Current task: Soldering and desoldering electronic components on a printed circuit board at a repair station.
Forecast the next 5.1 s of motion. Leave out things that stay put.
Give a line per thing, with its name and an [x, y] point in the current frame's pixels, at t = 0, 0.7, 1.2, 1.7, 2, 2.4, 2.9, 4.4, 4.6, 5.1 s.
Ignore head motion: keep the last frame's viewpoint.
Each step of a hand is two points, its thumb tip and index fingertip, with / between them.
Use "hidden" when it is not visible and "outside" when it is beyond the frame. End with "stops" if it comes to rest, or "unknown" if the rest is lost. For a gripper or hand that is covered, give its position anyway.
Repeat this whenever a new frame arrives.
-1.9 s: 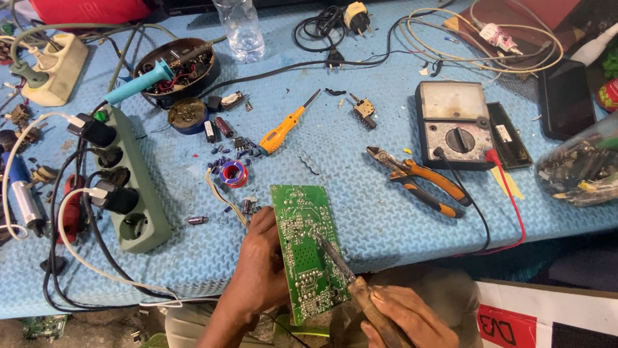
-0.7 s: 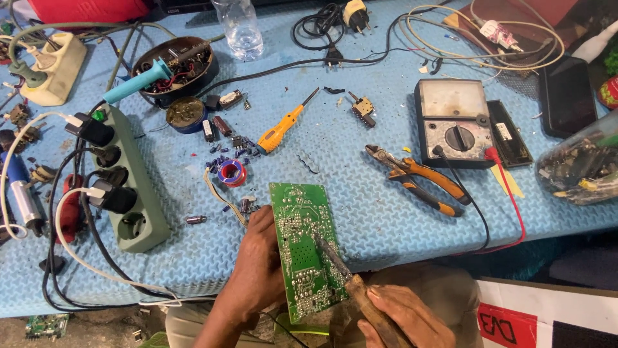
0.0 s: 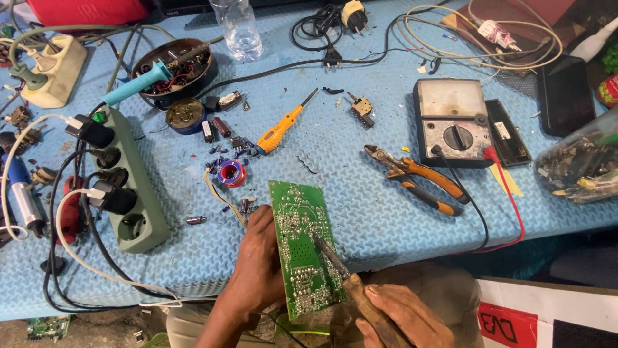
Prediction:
green and brown circuit board: [306, 247] [310, 248] [348, 222] [351, 219] [351, 220] [349, 221] [337, 228] [320, 245] stops
wooden-handled soldering iron: [354, 286] [366, 275] [403, 253] [400, 250] [401, 250] [399, 250] [390, 259] [378, 286] [375, 284] [379, 281]
left hand: [308, 250]/[299, 248] [298, 245]/[300, 239] [297, 239]/[291, 228] [305, 235]/[299, 218] [307, 235]/[298, 224] [307, 233]/[301, 224] [304, 232]/[301, 227] [309, 238]/[319, 235] stops
right hand: [359, 315]/[369, 291] [324, 330]/[361, 291] [378, 283]/[407, 272] [378, 276]/[412, 269] [380, 275]/[416, 269] [377, 276]/[415, 268] [366, 289]/[402, 280] [383, 315]/[393, 288] [381, 311]/[390, 288] [385, 308]/[395, 286]

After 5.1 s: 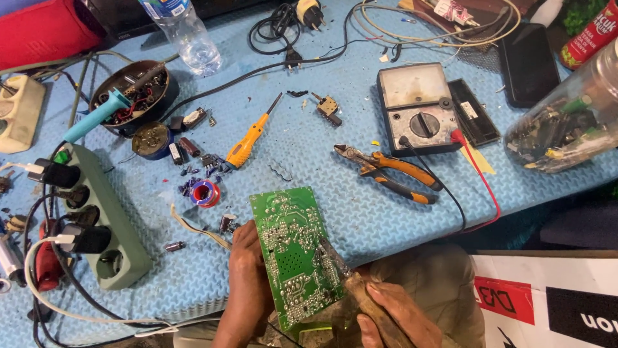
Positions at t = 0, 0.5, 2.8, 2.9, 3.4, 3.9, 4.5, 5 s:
green and brown circuit board: [295, 257] [294, 256] hidden hidden [401, 214] [291, 254] [300, 260] [297, 259]
wooden-handled soldering iron: [355, 284] [355, 286] hidden hidden [459, 248] [423, 265] [365, 292] [362, 293]
left hand: [285, 247]/[292, 247] [284, 242]/[290, 240] [270, 252]/[273, 239] [269, 253]/[271, 242] [271, 255]/[267, 246] [283, 248]/[277, 246] [291, 255]/[287, 267] [277, 254]/[283, 246]

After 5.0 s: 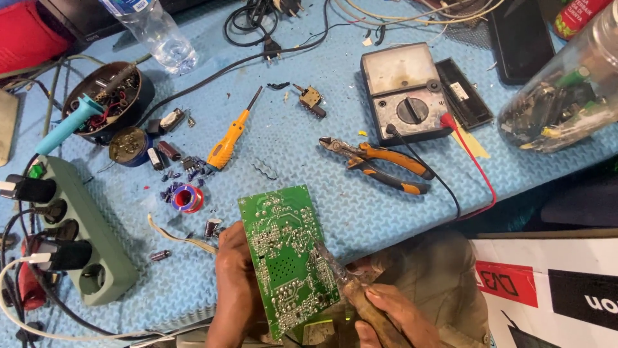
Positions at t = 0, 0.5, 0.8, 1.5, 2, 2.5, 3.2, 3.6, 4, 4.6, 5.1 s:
green and brown circuit board: [287, 259] [287, 261] [287, 261] [288, 262] [286, 261] [284, 262] [283, 260] [286, 260] [290, 252] [270, 265] [274, 268]
wooden-handled soldering iron: [353, 291] [356, 290] [350, 293] [341, 294] [338, 296] [336, 294] [334, 292] [339, 289] [267, 319] [38, 176] [86, 164]
left hand: [266, 255]/[271, 247] [268, 255]/[270, 256] [264, 256]/[268, 253] [275, 252]/[266, 271] [275, 253]/[274, 266] [281, 250]/[281, 257] [283, 246]/[284, 250] [281, 248]/[284, 251] [266, 258]/[269, 265] [254, 268]/[247, 277] [256, 259]/[241, 280]
right hand: [359, 324]/[373, 290] [365, 321]/[376, 290] [358, 321]/[367, 293] [344, 320]/[354, 298] [339, 321]/[349, 299] [338, 321]/[346, 299] [337, 317]/[345, 297] [347, 318]/[354, 294] [269, 321]/[291, 341] [30, 201]/[31, 164] [74, 184]/[82, 161]

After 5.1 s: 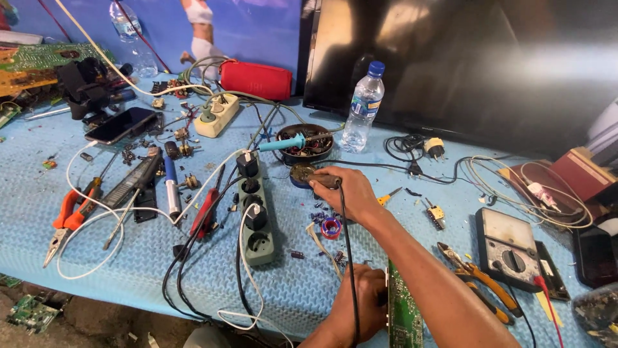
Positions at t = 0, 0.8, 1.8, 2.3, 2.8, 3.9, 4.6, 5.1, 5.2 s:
wooden-handled soldering iron: [321, 179] [505, 324] outside outside outside outside stops
left hand: [384, 298]/[375, 306] [403, 304]/[402, 301] [394, 313]/[395, 306] [393, 309]/[395, 307] [394, 308]/[396, 309] [389, 308]/[393, 307] [396, 311]/[400, 309] [392, 308]/[399, 308] [386, 305]/[393, 303]
right hand: [312, 185]/[313, 175] outside/[525, 335] outside outside outside outside outside stops

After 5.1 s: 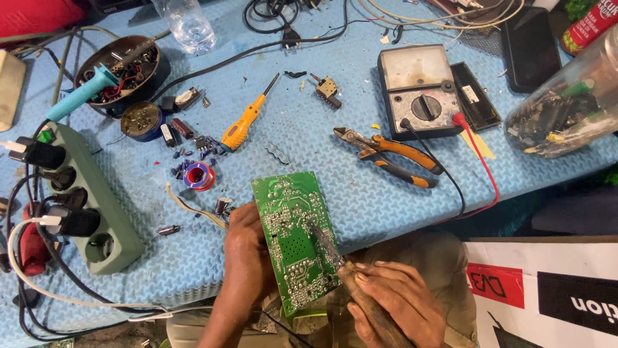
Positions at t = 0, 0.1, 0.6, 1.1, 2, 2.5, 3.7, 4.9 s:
left hand: [287, 234]/[290, 233] [284, 231]/[287, 227] [290, 234]/[293, 233] [304, 243]/[288, 205] [278, 228]/[287, 213] [279, 230]/[290, 223] [269, 218]/[289, 232] [285, 225]/[285, 240]

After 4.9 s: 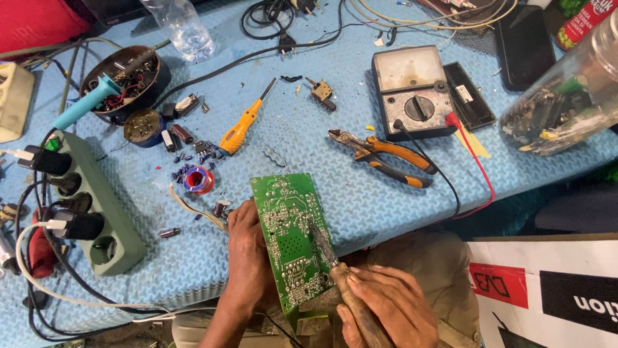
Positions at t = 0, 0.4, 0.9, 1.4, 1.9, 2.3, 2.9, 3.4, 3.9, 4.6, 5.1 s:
green and brown circuit board: [293, 242] [292, 241] [297, 237] [288, 231] [315, 216] [332, 205] [294, 225] [300, 236] [297, 237] stops
wooden-handled soldering iron: [341, 275] [342, 274] [358, 267] [324, 261] [361, 247] [371, 242] [335, 262] [360, 270] [348, 271] [342, 270] [341, 271]
left hand: [280, 227]/[280, 241] [300, 240]/[294, 229] [296, 232]/[290, 209] [284, 231]/[280, 212] [257, 227]/[256, 225] [269, 225]/[265, 218] [282, 233]/[280, 228] [279, 219]/[292, 222] [285, 217]/[290, 222] [279, 221]/[290, 233] [279, 231]/[286, 237]
right hand: [344, 303]/[348, 278] [346, 303]/[350, 280] [350, 301]/[365, 279] [301, 298]/[321, 276] [351, 273]/[366, 261] [362, 266]/[380, 252] [322, 287]/[336, 275] [361, 303]/[371, 275] [356, 296]/[361, 270] [348, 295]/[355, 273] [344, 301]/[351, 281]

